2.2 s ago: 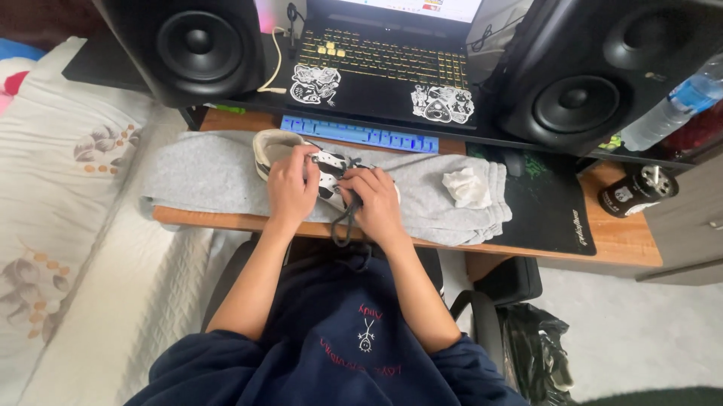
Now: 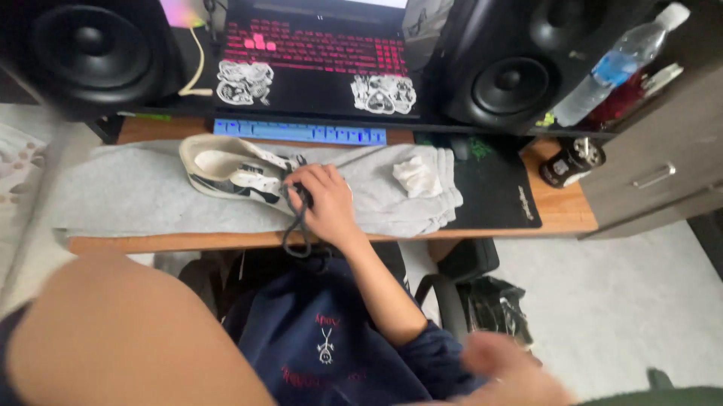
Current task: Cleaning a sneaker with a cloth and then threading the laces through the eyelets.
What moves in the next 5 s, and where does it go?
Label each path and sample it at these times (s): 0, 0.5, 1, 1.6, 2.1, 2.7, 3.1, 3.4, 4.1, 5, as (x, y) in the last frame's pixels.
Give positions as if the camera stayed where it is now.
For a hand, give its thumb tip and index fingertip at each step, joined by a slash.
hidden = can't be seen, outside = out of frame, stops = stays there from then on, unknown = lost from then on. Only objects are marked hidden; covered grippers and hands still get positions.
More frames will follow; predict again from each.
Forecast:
black and white sneaker: (264, 175) (254, 179) (256, 179) (268, 180) (268, 187) stops
black shoelace: (297, 220) (295, 224) (301, 202) (300, 220) (297, 224) (301, 228) (305, 226) (306, 222) (330, 181) (319, 186)
right hand: (287, 190)/(290, 185) (287, 190)/(284, 187) (287, 190)/(289, 189) (288, 199)/(290, 194) (281, 201)/(280, 190) (285, 196)/(286, 178) (297, 196)/(297, 195) (301, 193)/(302, 191) (396, 164)/(426, 149) (314, 177)/(314, 182)

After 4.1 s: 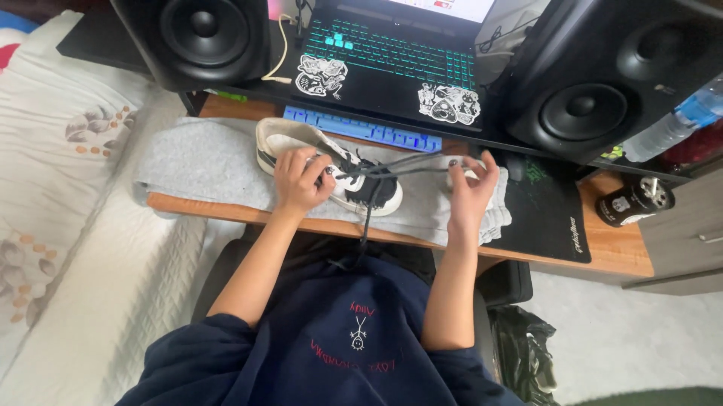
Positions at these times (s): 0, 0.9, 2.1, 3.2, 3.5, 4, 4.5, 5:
black shoelace: (384, 173) (377, 173) (407, 172) stops
left hand: (328, 171)/(328, 161) (326, 169)/(328, 161) (327, 166)/(341, 148) (328, 168)/(336, 154) stops
right hand: (452, 165)/(485, 155) (374, 164)/(373, 168) (358, 155)/(356, 154) (355, 154)/(359, 151) (369, 146)/(369, 144) (374, 144)/(374, 147) (366, 148)/(364, 150) (357, 153)/(357, 154)

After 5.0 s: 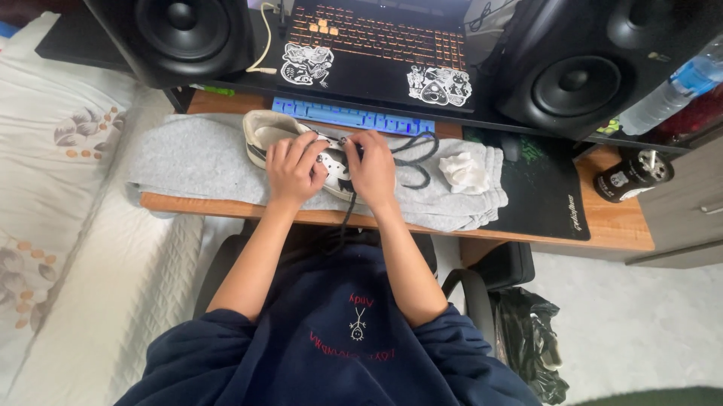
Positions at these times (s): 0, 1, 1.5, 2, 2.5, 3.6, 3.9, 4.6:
black shoelace: (399, 157) (398, 156) (399, 156) (399, 153) (398, 146) (396, 143) (401, 142) (416, 152)
right hand: (347, 143)/(347, 144) (339, 142)/(342, 140) (337, 144)/(345, 144) (342, 140)/(351, 135) (368, 129)/(367, 129) (386, 128)/(382, 129) (434, 133)/(432, 128) (364, 141)/(361, 118)

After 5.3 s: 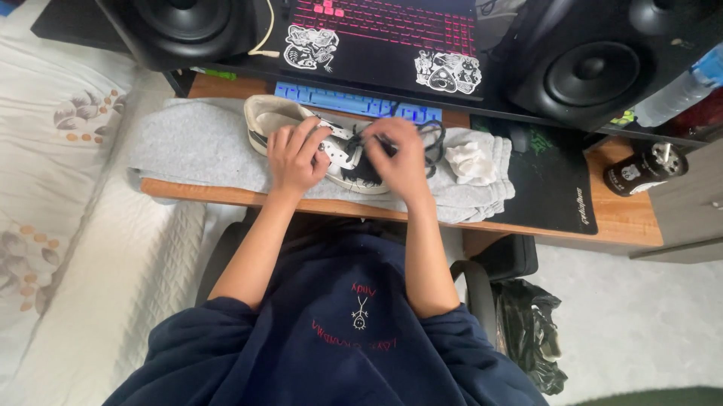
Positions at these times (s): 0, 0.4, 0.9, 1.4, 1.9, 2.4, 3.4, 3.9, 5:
right hand: (366, 139)/(363, 134) (347, 163)/(347, 151) (350, 160)/(346, 153) (353, 154)/(349, 153) (355, 159)/(351, 145) (365, 146)/(361, 147) (351, 158)/(350, 154) (348, 157)/(350, 141) (345, 169)/(348, 160)

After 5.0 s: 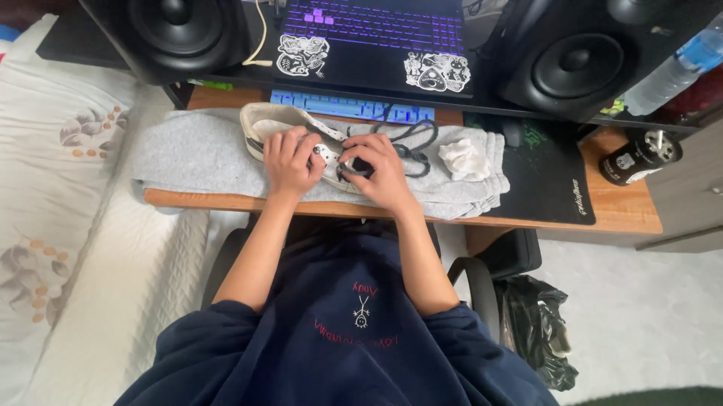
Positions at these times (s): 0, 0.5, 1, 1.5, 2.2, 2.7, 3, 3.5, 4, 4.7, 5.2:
right hand: (341, 171)/(343, 162) (369, 147)/(366, 146) (351, 156)/(351, 154) (346, 163)/(347, 157) (360, 149)/(361, 149) (359, 150)/(360, 149) (348, 158)/(348, 156) (360, 147)/(356, 147) (361, 149)/(359, 149) (341, 164)/(342, 149) (345, 167)/(344, 154)

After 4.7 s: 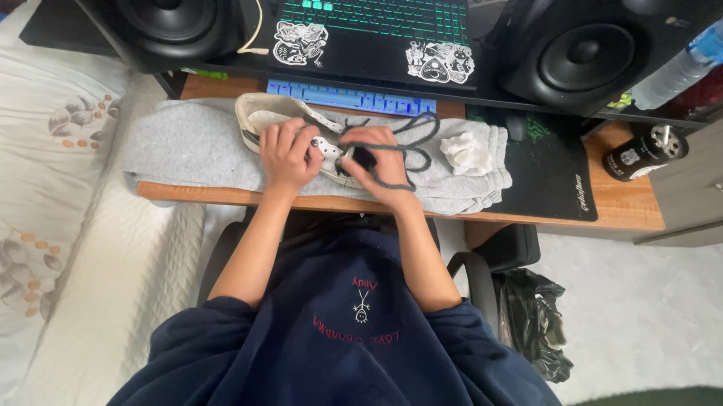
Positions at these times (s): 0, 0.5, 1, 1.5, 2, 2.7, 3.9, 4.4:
black shoelace: (395, 147) (396, 145) (396, 143) (398, 140) (397, 149) (408, 139) (422, 132) (419, 143)
right hand: (339, 159)/(340, 143) (344, 162)/(342, 148) (344, 158)/(344, 151) (384, 133)/(382, 133) (348, 159)/(347, 155) (416, 129)/(414, 125) (485, 106)/(476, 94) (470, 136)/(464, 147)

